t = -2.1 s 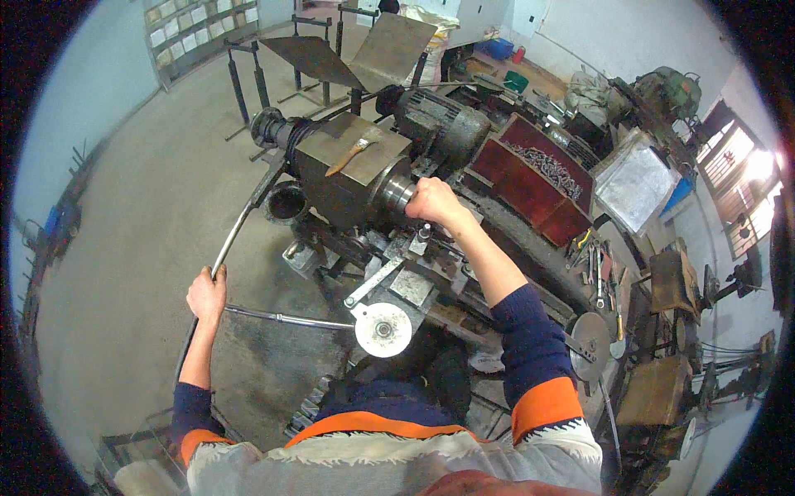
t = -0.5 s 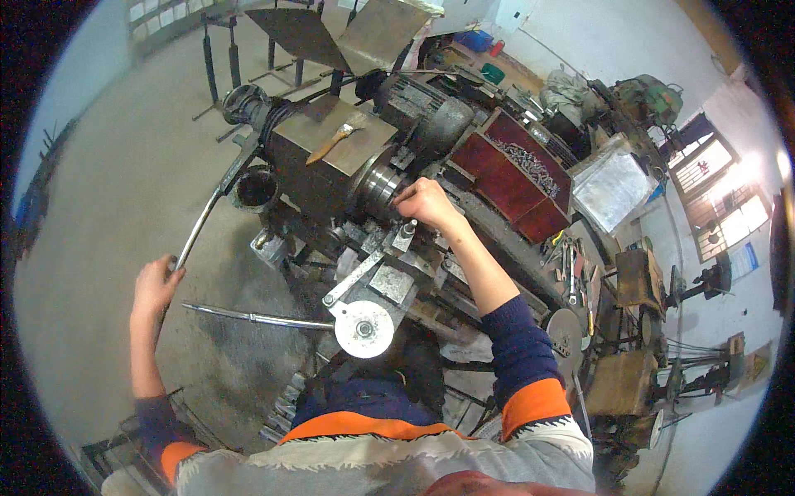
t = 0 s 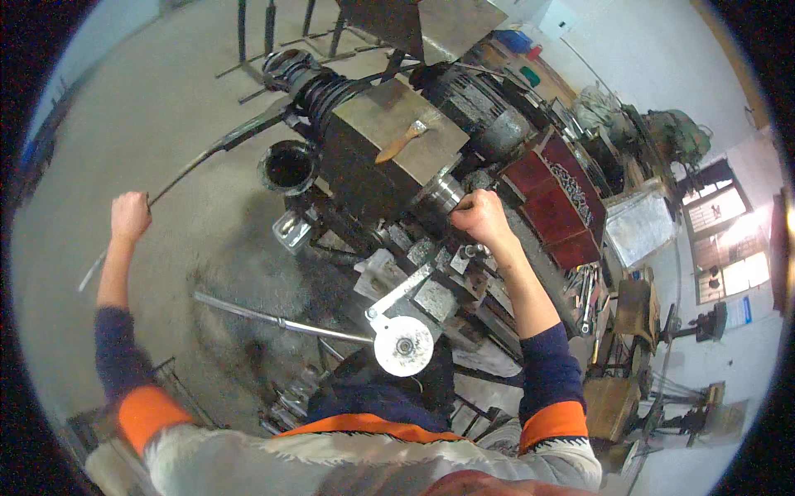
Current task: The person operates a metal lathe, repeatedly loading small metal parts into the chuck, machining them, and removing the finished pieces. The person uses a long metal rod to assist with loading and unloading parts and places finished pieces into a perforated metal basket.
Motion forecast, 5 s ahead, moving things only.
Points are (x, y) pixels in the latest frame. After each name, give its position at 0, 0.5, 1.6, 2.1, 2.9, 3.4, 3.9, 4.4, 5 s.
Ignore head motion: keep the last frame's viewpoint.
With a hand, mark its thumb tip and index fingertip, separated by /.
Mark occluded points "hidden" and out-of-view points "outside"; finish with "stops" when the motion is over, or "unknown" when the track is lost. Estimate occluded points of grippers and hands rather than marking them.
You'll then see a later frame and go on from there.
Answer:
long curved steel collet lever: (174, 181) (185, 174) (236, 183) stops
chrome feed lever with white disc: (317, 331) (317, 331) (317, 331) (322, 324) (323, 314) (337, 302) (352, 282) stops
steel feed lever with grey disc: (575, 369) (575, 369) (566, 367) (569, 372) (569, 369) (562, 367) (567, 370) (557, 368) (557, 365)
steel lathe tool carriage: (466, 273) (466, 273) (466, 273) (480, 257) (478, 251) (475, 240) (474, 229) (458, 226) (480, 230)
small metal switch handle: (289, 228) (289, 228) (287, 221) (304, 234) (304, 234) (304, 234) hidden hidden (280, 214)
left hand: (144, 211)/(144, 211) (148, 202)/(147, 199) (262, 222)/(262, 213) (208, 258)/(207, 257) (212, 227)/(213, 224) (248, 199)/(241, 192) (290, 173)/(285, 164) (288, 175)/(280, 165) (275, 211)/(272, 199)
right hand: (456, 218)/(458, 212) (454, 212)/(456, 207) (565, 405)/(573, 397) (558, 428)/(564, 427) (539, 439)/(542, 443) (559, 426)/(562, 432) (542, 439)/(544, 445) (570, 420)/(574, 423) (552, 433)/(568, 430)

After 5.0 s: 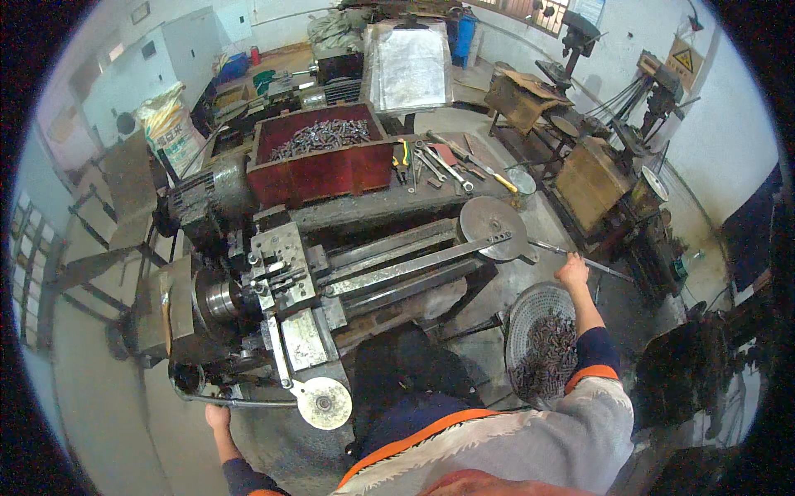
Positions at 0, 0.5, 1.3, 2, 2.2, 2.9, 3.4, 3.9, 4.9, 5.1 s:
long curved steel collet lever: (148, 448) (148, 448) (179, 446) (173, 430) (171, 427) (155, 415) (167, 423) (180, 460) (163, 434) (188, 459)
small metal sleeve: hidden hidden hidden hidden hidden (529, 341) (532, 331) (348, 327) (249, 290) (247, 293)
left hand: (222, 398)/(213, 393) (237, 401)/(229, 398) (199, 463)/(191, 472) (189, 440)/(187, 440) (184, 446)/(183, 448) (172, 438)/(171, 438) (191, 450)/(172, 442) (338, 332)/(323, 338) (188, 439)/(176, 430) (209, 490)/(203, 490)
right hand: (561, 274)/(571, 255) (535, 244)/(536, 230) (248, 310)/(243, 299) (377, 229)/(361, 204) (484, 258)/(478, 243) (533, 351)/(531, 340) (532, 334)/(533, 323) (391, 354)/(356, 338) (266, 298)/(255, 290) (263, 298)/(255, 291)

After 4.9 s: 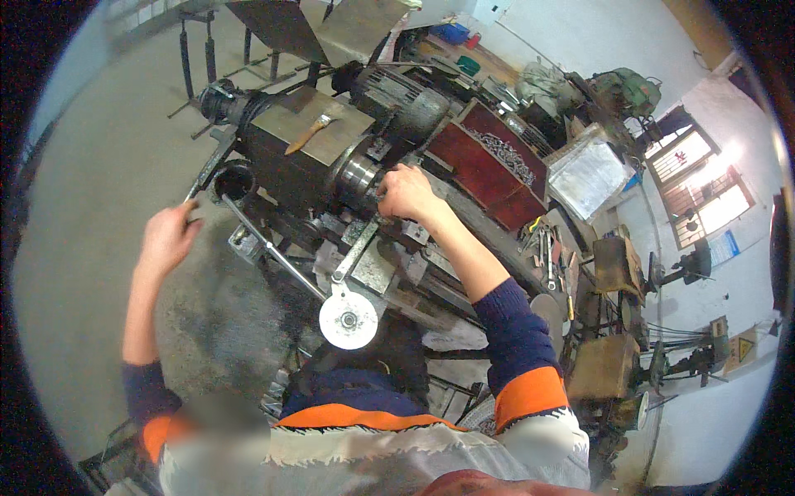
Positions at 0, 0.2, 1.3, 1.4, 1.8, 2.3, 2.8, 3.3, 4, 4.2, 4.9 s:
long curved steel collet lever: (190, 198) (168, 240) (147, 179) (138, 193) (147, 211) (149, 202) stops
steel lathe tool carriage: (397, 221) (397, 221) (397, 221) (397, 221) (397, 221) (397, 221) (397, 221) (397, 221) (405, 205) (407, 204) (401, 208)
small metal switch handle: (244, 242) (244, 242) (244, 242) (244, 242) (244, 242) (244, 242) (225, 237) hidden hidden hidden hidden
left hand: (196, 227)/(194, 209) (149, 281)/(143, 275) (111, 215)/(108, 210) (105, 232)/(103, 225) (122, 244)/(114, 239) (163, 237)/(150, 220) (222, 241)/(219, 233) (209, 240)/(207, 234) (238, 204)/(237, 210) (243, 203)/(244, 206) (238, 206)/(237, 206)
right hand: (386, 208)/(380, 194) (380, 205)/(376, 194) (391, 207)/(391, 197) (385, 224)/(383, 210) (387, 455)/(362, 430) (427, 347)/(418, 318) (510, 369)/(509, 351) (555, 385)/(570, 369) (553, 400)/(561, 400) (544, 411)/(552, 411) (532, 422)/(537, 425)

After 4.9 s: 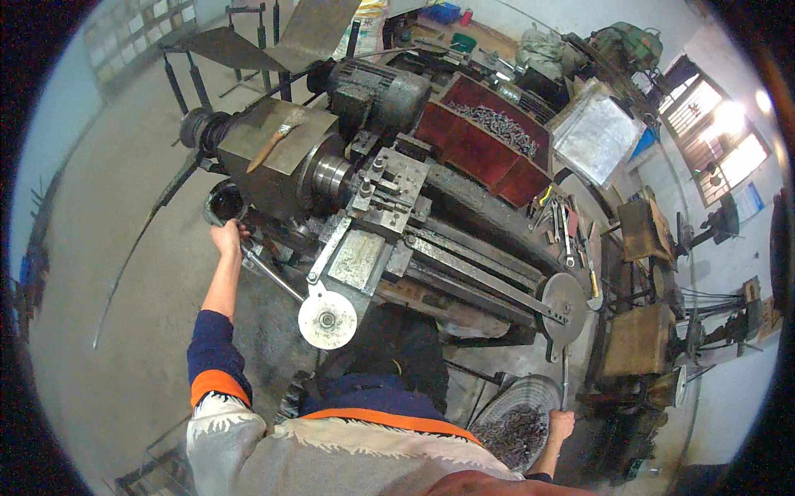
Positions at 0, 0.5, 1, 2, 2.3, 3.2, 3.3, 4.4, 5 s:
long curved steel collet lever: (142, 232) (142, 232) (142, 232) (142, 232) (142, 232) (142, 232) (142, 232) (166, 248) (148, 278)
chrome feed lever with white disc: (277, 278) (275, 273) (263, 309) (258, 314) (256, 325) (266, 323) stops
steel lathe tool carriage: (388, 197) (392, 198) (386, 211) (385, 213) (384, 215) (365, 208) stops
left hand: (233, 218)/(232, 219) (228, 214)/(229, 219) (186, 282)/(181, 284) (181, 297)/(176, 298) (172, 312)/(171, 313) (249, 246)/(245, 246) (243, 249)/(240, 247) (178, 272)/(163, 275) (328, 206)/(347, 220)
right hand: (557, 414)/(564, 416) (562, 390)/(571, 392) (577, 378)/(583, 383) (580, 381)/(587, 385) (593, 368)/(599, 368) (549, 388)/(558, 381) (557, 372)/(564, 363) (348, 185)/(355, 173) (358, 250)/(340, 223)

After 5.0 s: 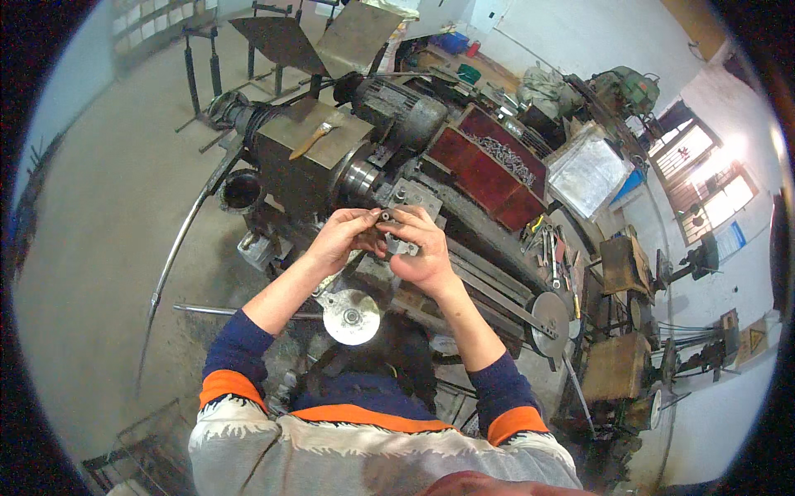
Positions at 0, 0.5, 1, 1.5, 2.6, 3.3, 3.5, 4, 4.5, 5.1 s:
long curved steel collet lever: (174, 250) (174, 250) (181, 239) (149, 207) (157, 206) stops
chrome feed lever with white disc: (292, 315) (292, 315) (292, 315) (292, 315) (292, 315) (279, 313) (277, 309) (276, 303) (288, 284) (295, 273)
small metal sleeve: (385, 216) (364, 225) (375, 192) hidden hidden hidden hidden hidden hidden hidden
left hand: (372, 209)/(385, 224) (361, 218)/(358, 224) (172, 270)/(162, 263) (121, 234)/(120, 232) (230, 245)/(230, 237) (182, 277)/(181, 275) (183, 266)/(181, 263) (185, 254)/(183, 248) (223, 216)/(214, 209) (243, 197)/(236, 190)
right hand: (394, 251)/(383, 225) (380, 249)/(367, 232) (379, 198)/(380, 192) (382, 196)/(392, 193) (559, 355)/(563, 346) (554, 401)/(561, 400) (549, 406)/(551, 406) (544, 399)/(551, 400) (563, 385)/(569, 387) (547, 398)/(552, 404)

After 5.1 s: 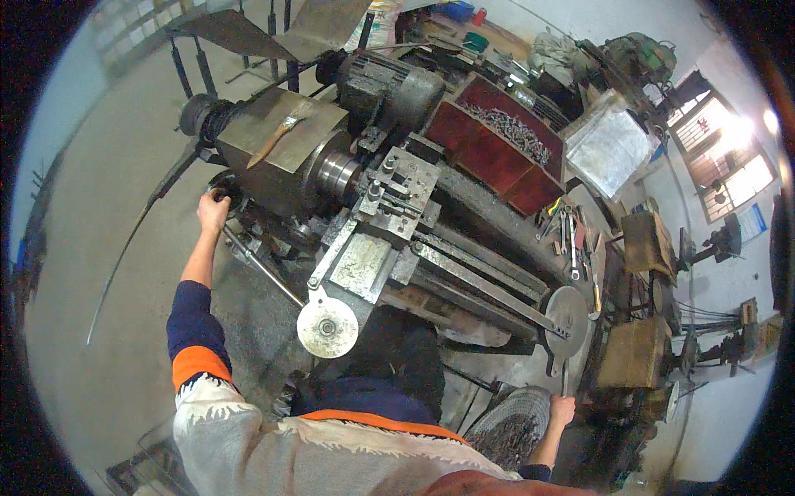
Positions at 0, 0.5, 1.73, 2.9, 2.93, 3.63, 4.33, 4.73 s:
long curved steel collet lever: (138, 223) (138, 223) (138, 223) (168, 227) (168, 228) (173, 217) (163, 211) (160, 216)
small metal sleeve: hidden hidden hidden hidden hidden hidden (507, 423) (467, 431)
left hand: (225, 198)/(219, 191) (228, 200)/(221, 192) (239, 249)/(236, 241) (174, 255)/(175, 254) (174, 255)/(175, 254) (172, 244)/(171, 245) (163, 229)/(169, 227) (161, 232)/(167, 233)
right hand: (559, 396)/(563, 402) (587, 370)/(594, 371) (571, 297)/(581, 283) (441, 266)/(423, 227) (448, 271)/(432, 231) (512, 257)/(514, 229) (502, 426)/(507, 422) (463, 441)/(468, 432)

